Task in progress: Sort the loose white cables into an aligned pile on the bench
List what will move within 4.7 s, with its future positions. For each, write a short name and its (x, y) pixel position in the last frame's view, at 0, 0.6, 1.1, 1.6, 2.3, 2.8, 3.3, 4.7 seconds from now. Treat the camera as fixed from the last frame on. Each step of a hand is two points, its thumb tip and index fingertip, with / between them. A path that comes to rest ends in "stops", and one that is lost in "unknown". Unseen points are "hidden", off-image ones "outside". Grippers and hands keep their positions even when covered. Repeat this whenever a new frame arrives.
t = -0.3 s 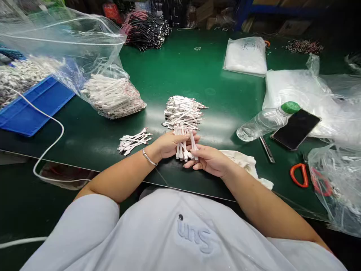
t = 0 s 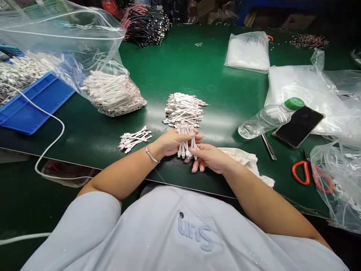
bunch of short white cables: (187, 144) (184, 140) (187, 139) (188, 137) (188, 137) (190, 136) (191, 137) (200, 145)
left hand: (195, 135)/(197, 132) (187, 129)/(189, 125) (187, 127)/(189, 124) (188, 126)/(189, 124) (187, 125)/(190, 121) (187, 124)/(192, 120) (187, 124)/(195, 121) (200, 189)/(212, 127)
right hand: (187, 150)/(187, 155) (194, 139)/(196, 145) (188, 149)/(190, 147) (186, 149)/(187, 144) (187, 148)/(188, 148) (184, 150)/(183, 149) (185, 148)/(186, 149) (190, 160)/(185, 155)

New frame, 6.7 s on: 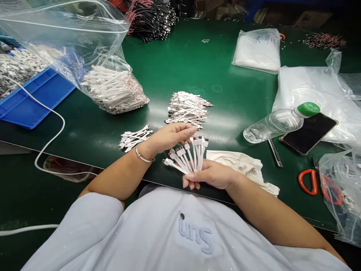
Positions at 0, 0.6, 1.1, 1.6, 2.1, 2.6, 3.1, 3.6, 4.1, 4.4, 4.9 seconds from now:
bunch of short white cables: (188, 157) (189, 155) (186, 158) (185, 158) (188, 156) (187, 178) (140, 142) hidden hidden hidden hidden
bunch of short white cables: hidden hidden hidden hidden hidden hidden hidden hidden hidden (178, 117) (215, 149)
left hand: (200, 130)/(198, 136) (198, 128)/(197, 136) (202, 135)/(200, 141) (199, 140)/(200, 139) (177, 101)/(183, 104) (176, 175)/(178, 172) (156, 143)/(158, 132) (185, 122)/(188, 118) (182, 128)/(182, 120) (184, 124)/(176, 122) (215, 159)/(216, 159)
right hand: (186, 178)/(185, 184) (187, 177)/(187, 179) (184, 181)/(186, 183) (185, 181)/(186, 184) (188, 175)/(190, 179) (184, 195)/(183, 193) (179, 190)/(171, 178) (179, 190)/(171, 175) (184, 163)/(182, 158) (187, 155)/(184, 152) (194, 159)/(203, 126)

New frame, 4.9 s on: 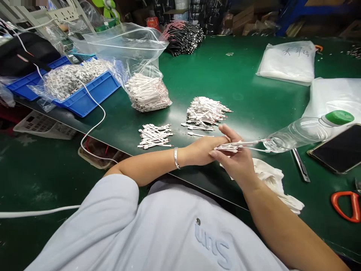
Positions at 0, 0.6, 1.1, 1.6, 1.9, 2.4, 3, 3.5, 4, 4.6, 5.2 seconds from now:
bunch of short white cables: (230, 147) (222, 148) (217, 143) (213, 145) (217, 139) (217, 134) (224, 133) (219, 135) (219, 137) (216, 138) (212, 139)
left hand: (229, 156)/(231, 157) (233, 156)/(226, 154) (232, 143)/(224, 147) (225, 146)/(224, 149) (241, 134)/(234, 137) (219, 143)/(227, 135) (222, 131)/(217, 129) (218, 132)/(219, 128) (213, 135)/(218, 125) (214, 133)/(219, 130) (213, 134)/(217, 133)
right hand: (209, 152)/(220, 125) (209, 154)/(233, 120) (221, 144)/(222, 125) (208, 153)/(212, 126) (208, 159)/(201, 152) (205, 146)/(204, 147) (217, 136)/(215, 136) (211, 142)/(211, 141) (214, 141)/(210, 140) (212, 143)/(210, 140) (214, 142)/(209, 144)

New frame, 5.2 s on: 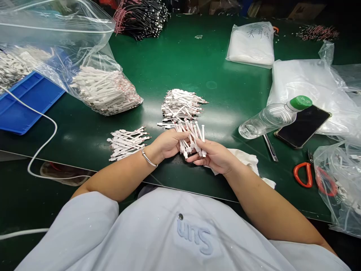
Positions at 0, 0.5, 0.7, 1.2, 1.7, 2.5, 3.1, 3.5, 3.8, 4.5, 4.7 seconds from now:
bunch of short white cables: (191, 139) (189, 138) (189, 138) (188, 136) (188, 138) (185, 138) (179, 124) (196, 154) (195, 143) (194, 144) (192, 145)
left hand: (191, 134)/(195, 132) (188, 131)/(193, 130) (189, 131)/(194, 130) (193, 133)/(194, 131) (196, 141)/(199, 133) (192, 132)/(194, 129) (192, 127)/(197, 123) (206, 195)/(214, 128) (180, 115)/(174, 100) (197, 127)/(190, 128) (197, 131)/(188, 135)
right hand: (193, 141)/(189, 145) (193, 146)/(195, 144) (193, 144)/(196, 143) (192, 142)/(192, 144) (190, 148)/(196, 146) (193, 150)/(198, 151) (206, 128)/(192, 151) (194, 158)/(186, 150) (190, 154)/(186, 144) (189, 153)/(188, 149) (189, 142)/(185, 149)

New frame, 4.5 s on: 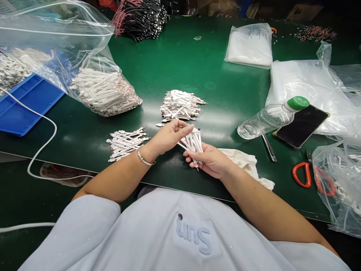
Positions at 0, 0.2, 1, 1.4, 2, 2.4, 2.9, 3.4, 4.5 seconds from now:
bunch of short white cables: (192, 145) (191, 146) (192, 148) (189, 150) (195, 149) (203, 142) (213, 137) (197, 146) (191, 144)
left hand: (196, 127)/(189, 129) (195, 132)/(187, 136) (195, 131)/(186, 134) (198, 137)/(186, 142) (189, 130)/(181, 138) (182, 149)/(182, 151) (200, 135)/(190, 137) (197, 130)/(201, 133) (193, 137)/(198, 131)
right hand: (188, 154)/(187, 149) (188, 143)/(184, 149) (194, 156)/(185, 149) (193, 161)/(186, 157) (189, 149)/(186, 147) (194, 144)/(191, 145) (206, 132)/(202, 131) (191, 150)/(185, 147) (191, 152)/(187, 150)

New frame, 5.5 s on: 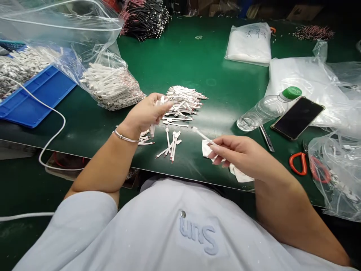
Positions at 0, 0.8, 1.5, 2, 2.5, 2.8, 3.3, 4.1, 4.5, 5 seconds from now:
bunch of short white cables: (161, 103) (176, 135) (114, 115) (130, 129) hidden hidden hidden hidden hidden hidden
single short white cable: (204, 136) (228, 165) (224, 151) (224, 152) (220, 160) (220, 162) (216, 157) hidden hidden (216, 154)
white cloth: (227, 159) (227, 159) (227, 159) (227, 159) (227, 159) (237, 156) (243, 157) (228, 154) (232, 155) (228, 155)
left hand: (175, 106)/(169, 105) (169, 145)/(174, 137) (118, 127)/(119, 117) (117, 120)/(113, 115) (118, 122)/(106, 110) (219, 160)/(219, 145) (223, 165)/(220, 140) unknown
right hand: (208, 149)/(208, 152) (227, 172)/(226, 167) (226, 157)/(225, 156) (223, 159)/(218, 157) (221, 171)/(216, 155) (236, 157)/(236, 155) (265, 152)/(260, 150) (229, 152)/(220, 150) (234, 158)/(233, 163) (230, 145)/(230, 149)

